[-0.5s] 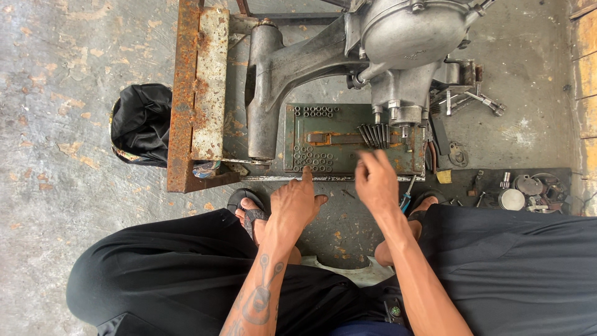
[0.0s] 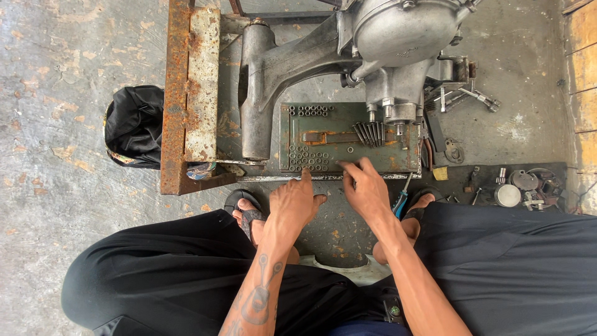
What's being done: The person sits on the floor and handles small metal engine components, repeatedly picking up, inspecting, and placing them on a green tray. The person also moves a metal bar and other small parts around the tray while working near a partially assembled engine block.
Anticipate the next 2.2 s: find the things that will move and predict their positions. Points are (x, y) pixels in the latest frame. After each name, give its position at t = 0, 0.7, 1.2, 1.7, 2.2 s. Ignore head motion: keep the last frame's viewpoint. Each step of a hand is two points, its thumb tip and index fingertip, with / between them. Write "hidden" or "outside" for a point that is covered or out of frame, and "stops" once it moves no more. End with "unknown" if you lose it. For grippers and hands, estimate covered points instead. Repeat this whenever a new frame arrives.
small metal washer: (351, 149) (353, 149) (333, 159) (334, 160) hidden
right hand: (348, 174)/(338, 167) (356, 164)/(351, 150) (339, 172)/(332, 164) (340, 171)/(333, 164) (328, 160)/(313, 154)

